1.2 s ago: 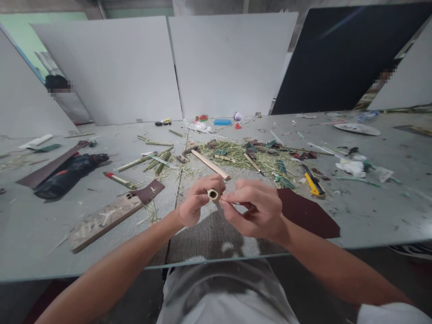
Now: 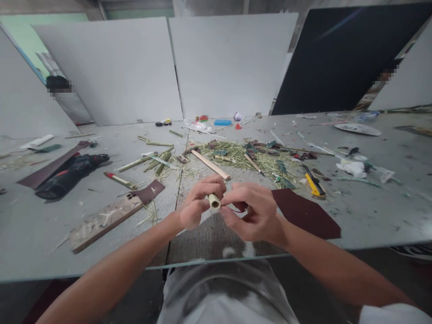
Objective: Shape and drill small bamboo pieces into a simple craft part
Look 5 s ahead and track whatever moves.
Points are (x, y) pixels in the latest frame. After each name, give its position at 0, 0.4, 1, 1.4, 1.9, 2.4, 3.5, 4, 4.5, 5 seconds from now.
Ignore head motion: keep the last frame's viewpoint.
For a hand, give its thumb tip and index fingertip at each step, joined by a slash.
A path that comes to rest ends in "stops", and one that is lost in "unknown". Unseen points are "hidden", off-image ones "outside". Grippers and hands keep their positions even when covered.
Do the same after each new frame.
thin red string: (233, 209) (228, 209) (217, 215) (218, 217) (218, 217) (218, 218) (217, 222) stops

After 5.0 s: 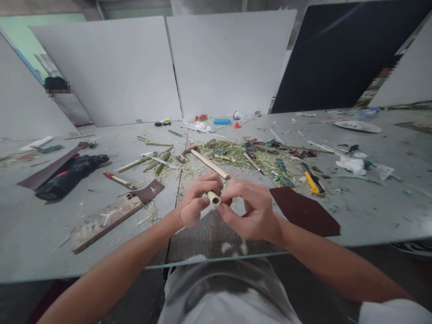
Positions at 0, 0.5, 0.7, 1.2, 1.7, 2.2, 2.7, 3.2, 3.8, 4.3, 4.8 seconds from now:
short hollow bamboo tube: (214, 198) (214, 198) (215, 193) (215, 191) (209, 192) (204, 184) (198, 172) (202, 170) (193, 172) (191, 171) (201, 172)
thin red string: (215, 221) (215, 220) (217, 218) (225, 191) (222, 187) (237, 189) (221, 188) (220, 174) (228, 187) (228, 187) (221, 184)
left hand: (216, 201)/(215, 205) (216, 202)/(217, 205) (215, 196)/(217, 201) (224, 190)/(221, 198) (221, 181)/(219, 189) (218, 172)/(215, 179) (217, 171)/(217, 176) (213, 171)/(213, 178) (220, 175)/(211, 157) (216, 173)/(211, 167) (213, 173)/(216, 166)
right hand: (221, 204)/(224, 210) (221, 203)/(224, 208) (223, 201)/(225, 201) (229, 176)/(221, 169) (232, 165)/(229, 174) (229, 160)/(232, 170) (219, 164)/(222, 177) (218, 165)/(231, 181) (220, 165)/(226, 181) (219, 166)/(225, 183) (214, 170)/(220, 181)

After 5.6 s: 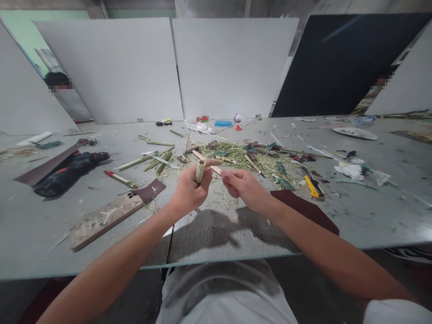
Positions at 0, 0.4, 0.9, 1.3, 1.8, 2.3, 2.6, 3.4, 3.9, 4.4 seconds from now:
short hollow bamboo tube: (199, 175) (199, 172) (199, 183) (212, 185) (214, 186) (214, 185) (215, 185) (216, 185) (217, 186) (214, 183)
thin red string: (222, 178) (224, 184) (228, 180) (229, 168) (230, 169) (227, 172) (227, 172) (237, 200) (234, 197) (231, 197)
left hand: (214, 169)/(221, 164) (213, 167)/(219, 162) (207, 165)/(209, 165) (218, 172)/(218, 172) (219, 174)/(220, 173) (219, 174)/(219, 172) (220, 176)/(219, 173) (221, 178)/(221, 177) (222, 180)/(222, 177) (219, 175)/(218, 173)
right hand: (221, 169)/(229, 189) (220, 174)/(225, 183) (228, 169)/(231, 175) (235, 168)/(236, 175) (234, 169)/(234, 176) (231, 171)/(232, 178) (231, 170)/(232, 177) (220, 179)/(225, 179) (221, 178)/(226, 177) (222, 176)/(225, 177)

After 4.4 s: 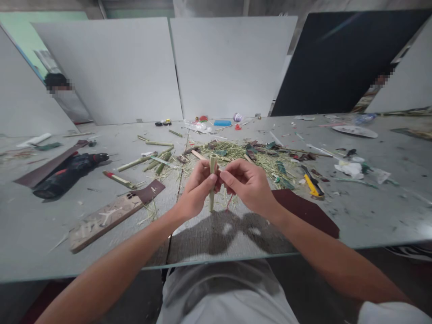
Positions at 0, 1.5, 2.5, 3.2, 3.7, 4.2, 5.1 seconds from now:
short hollow bamboo tube: (212, 184) (201, 180) (213, 188) (214, 190) (215, 190) (190, 177) (195, 179)
thin red string: (229, 197) (228, 187) (225, 177) (225, 175) (225, 176) (232, 182) (231, 200)
left hand: (217, 175)/(216, 173) (217, 176)/(221, 176) (223, 180)/(217, 183) (226, 181)/(220, 185) (227, 183)/(225, 186) (218, 173)/(212, 160) (222, 179)/(217, 163)
right hand: (220, 176)/(223, 177) (221, 178)/(217, 174) (228, 174)/(228, 175) (229, 174)/(228, 174) (228, 175)/(228, 176) (230, 174)/(230, 175) (224, 168)/(227, 194)

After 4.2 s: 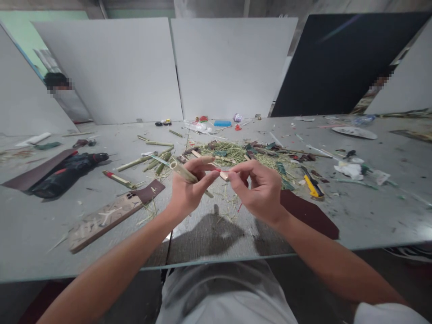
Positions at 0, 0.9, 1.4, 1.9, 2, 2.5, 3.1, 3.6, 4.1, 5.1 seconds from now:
short hollow bamboo tube: (191, 177) (195, 179) (194, 176) (204, 188) (204, 188) (204, 184) (207, 180) (209, 177) stops
thin red string: (232, 183) (232, 200) (233, 185) (229, 170) (226, 171) (216, 175) hidden hidden hidden hidden
left hand: (219, 173)/(212, 160) (223, 179)/(217, 163) (220, 173)/(214, 161) (202, 160)/(210, 175) (203, 159)/(210, 177) (208, 165)/(212, 181) (210, 170)/(215, 181) (212, 173)/(216, 184) (213, 177)/(218, 183) (217, 183)/(220, 185)
right hand: (230, 175)/(231, 175) (224, 168)/(227, 194) (224, 169)/(226, 180) (228, 171)/(228, 177) (226, 172)/(227, 178) (221, 174)/(224, 185) (218, 174)/(223, 185) (217, 177)/(222, 185) (218, 176)/(220, 179) (217, 184)/(219, 181)

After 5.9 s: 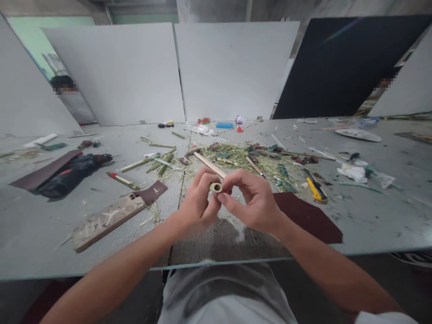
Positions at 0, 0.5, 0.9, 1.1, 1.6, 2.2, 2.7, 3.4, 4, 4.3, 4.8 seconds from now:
short hollow bamboo tube: (215, 187) (216, 192) (215, 194) (215, 194) (214, 193) (208, 180) (210, 183) (213, 187) stops
thin red string: (222, 205) (224, 210) (225, 216) (222, 215) (220, 217) (223, 206) (235, 204) (223, 190) stops
left hand: (221, 193)/(221, 190) (222, 197)/(223, 191) (222, 201)/(223, 194) (222, 202)/(222, 194) (221, 199)/(222, 193) (213, 186)/(215, 183) (217, 189)/(218, 184) (219, 195)/(220, 187) (220, 197)/(221, 188) stops

